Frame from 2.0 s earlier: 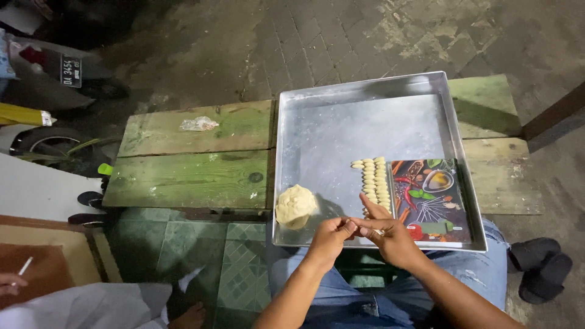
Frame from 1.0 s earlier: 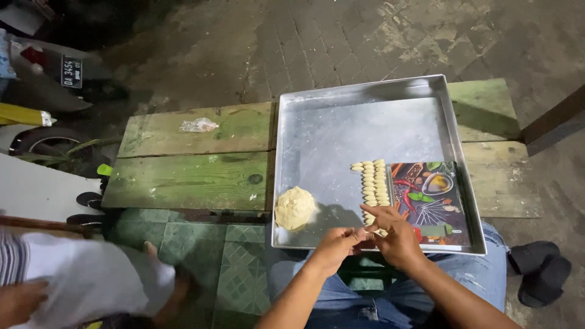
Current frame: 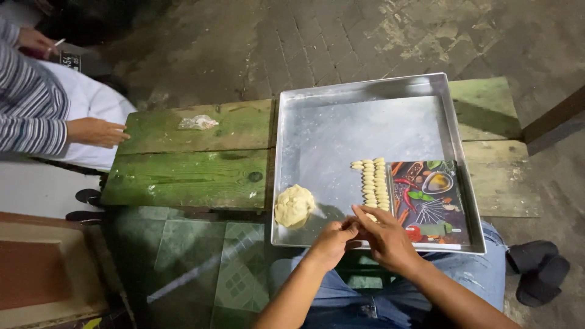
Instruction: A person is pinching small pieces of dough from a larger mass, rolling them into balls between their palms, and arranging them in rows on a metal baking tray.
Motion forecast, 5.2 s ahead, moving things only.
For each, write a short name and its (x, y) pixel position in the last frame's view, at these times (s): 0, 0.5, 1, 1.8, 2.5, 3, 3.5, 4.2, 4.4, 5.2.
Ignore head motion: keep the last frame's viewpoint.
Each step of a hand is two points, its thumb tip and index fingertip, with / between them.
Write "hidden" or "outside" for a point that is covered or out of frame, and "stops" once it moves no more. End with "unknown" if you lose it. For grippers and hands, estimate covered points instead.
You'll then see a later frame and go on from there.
left hand: (360, 225)/(366, 226) (358, 218)/(370, 223) (358, 222)/(361, 233) (334, 191)/(360, 186) (304, 184)/(355, 169) (316, 185)/(366, 177) (339, 190)/(389, 186) (328, 193)/(383, 176) (344, 193)/(397, 186) (321, 182)/(376, 178)
right hand: (369, 236)/(355, 207) (359, 232)/(354, 216) (363, 227)/(358, 204) (349, 235)/(341, 212) (339, 268)/(330, 202) (341, 240)/(344, 181) (343, 240)/(349, 169) (330, 291)/(323, 218) (351, 231)/(359, 163) (342, 258)/(342, 192)

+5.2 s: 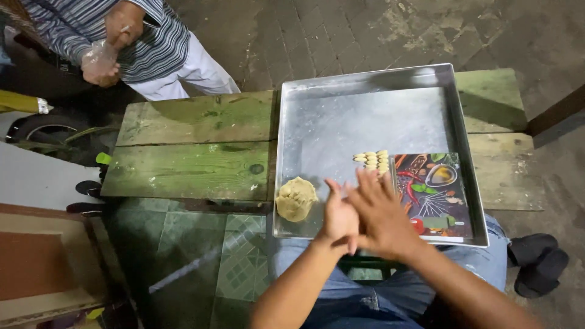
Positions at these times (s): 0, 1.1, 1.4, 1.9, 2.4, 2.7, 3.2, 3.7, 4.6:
left hand: (323, 174)/(378, 170) (362, 187)/(396, 171) (324, 176)/(378, 166) (345, 190)/(381, 170) (333, 183)/(376, 162) (322, 176)/(373, 163) (319, 173)/(372, 164) (341, 181)/(384, 171) (356, 201)/(379, 154)
right hand: (344, 250)/(344, 184) (353, 233)/(356, 159) (346, 244)/(347, 180) (352, 211)/(363, 159) (363, 212)/(371, 154) (345, 257)/(354, 188) (342, 243)/(354, 176) (349, 212)/(366, 155) (355, 196)/(384, 151)

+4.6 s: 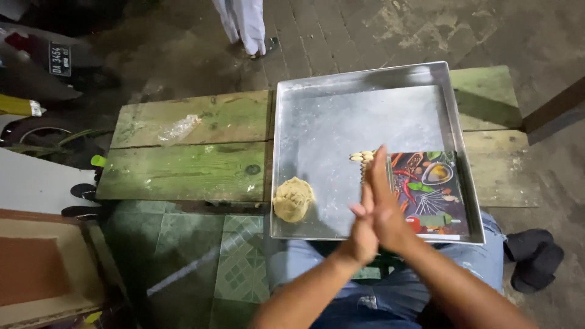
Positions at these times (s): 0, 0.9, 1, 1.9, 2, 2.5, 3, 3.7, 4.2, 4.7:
small dough piece: hidden hidden hidden (355, 211) (352, 209) (393, 166) (355, 158) stops
left hand: (354, 204)/(376, 155) (352, 201)/(359, 148) (374, 205)/(374, 150) (323, 175)/(374, 160) (322, 172)/(372, 161) (288, 176)/(307, 160) (313, 199)/(290, 171) (303, 202)/(302, 185) (304, 207)/(308, 190) (306, 203)/(307, 190)
right hand: (352, 197)/(381, 151) (387, 192)/(383, 142) (368, 211)/(394, 137) (387, 191)/(382, 162) (359, 211)/(356, 195) (399, 172)/(397, 166) (358, 160)/(358, 160) (309, 199)/(311, 193) (305, 198)/(311, 194) (310, 206)/(307, 194)

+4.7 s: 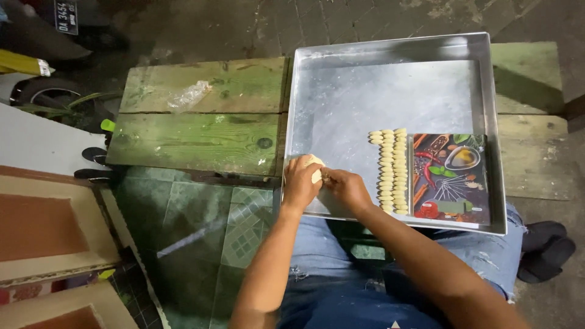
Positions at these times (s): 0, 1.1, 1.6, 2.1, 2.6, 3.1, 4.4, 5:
small dough piece: hidden (332, 183) (353, 182) (353, 184) (351, 183) (362, 175) (361, 177) (454, 164)
left hand: (319, 182)/(321, 170) (319, 180)/(322, 168) (352, 185)/(353, 177) (347, 179)/(352, 179) (356, 184)/(347, 182) (322, 188)/(326, 175) (324, 180)/(324, 172) (325, 180)/(325, 172)
right hand: (323, 186)/(321, 173) (335, 186)/(333, 182) (352, 183)/(352, 178) (351, 181)/(348, 179) (352, 179)/(348, 181) (359, 174)/(359, 173) (360, 178)/(357, 174) (459, 162)/(463, 161)

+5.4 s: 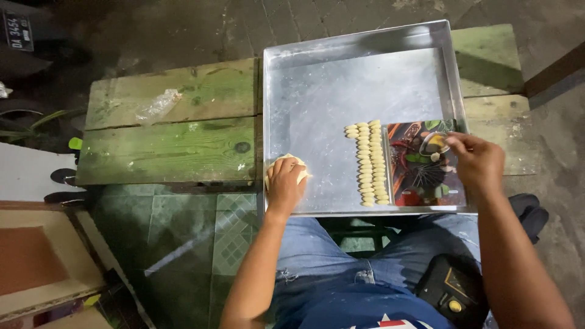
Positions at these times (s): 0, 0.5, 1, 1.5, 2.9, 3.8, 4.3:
left hand: (306, 178)/(304, 170) (304, 179)/(304, 170) (314, 176)/(311, 167) (357, 192)/(361, 194) (354, 191)/(366, 199) (357, 193)/(369, 203) (359, 196)/(363, 194)
right hand: (446, 140)/(450, 136) (467, 138)/(469, 134) (418, 161)/(416, 155) (362, 187)/(362, 191) (359, 199)/(355, 196) (355, 204)/(356, 182) (358, 200)/(351, 187)

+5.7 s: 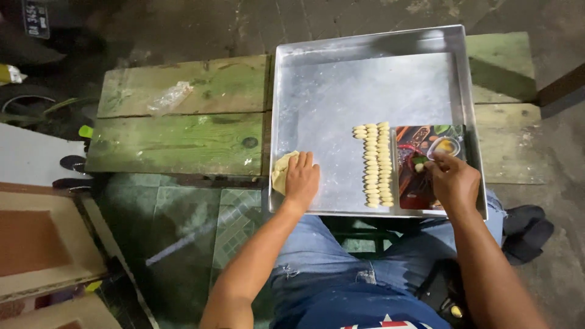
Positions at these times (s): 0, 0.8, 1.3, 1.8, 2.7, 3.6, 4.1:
small dough piece: (419, 167) (419, 167) (418, 167) (403, 172) hidden hidden hidden
left hand: (313, 170)/(313, 171) (368, 192)/(372, 189) (360, 199)/(354, 184) (366, 196)/(363, 181) (339, 171)/(388, 160) (310, 162)/(371, 145) (339, 164)/(395, 154)
right hand: (428, 164)/(433, 157) (370, 194)/(368, 183) (423, 167)/(421, 163) (409, 175)/(404, 167) (333, 197)/(335, 153) (340, 229)/(343, 148) (332, 256)/(325, 164)

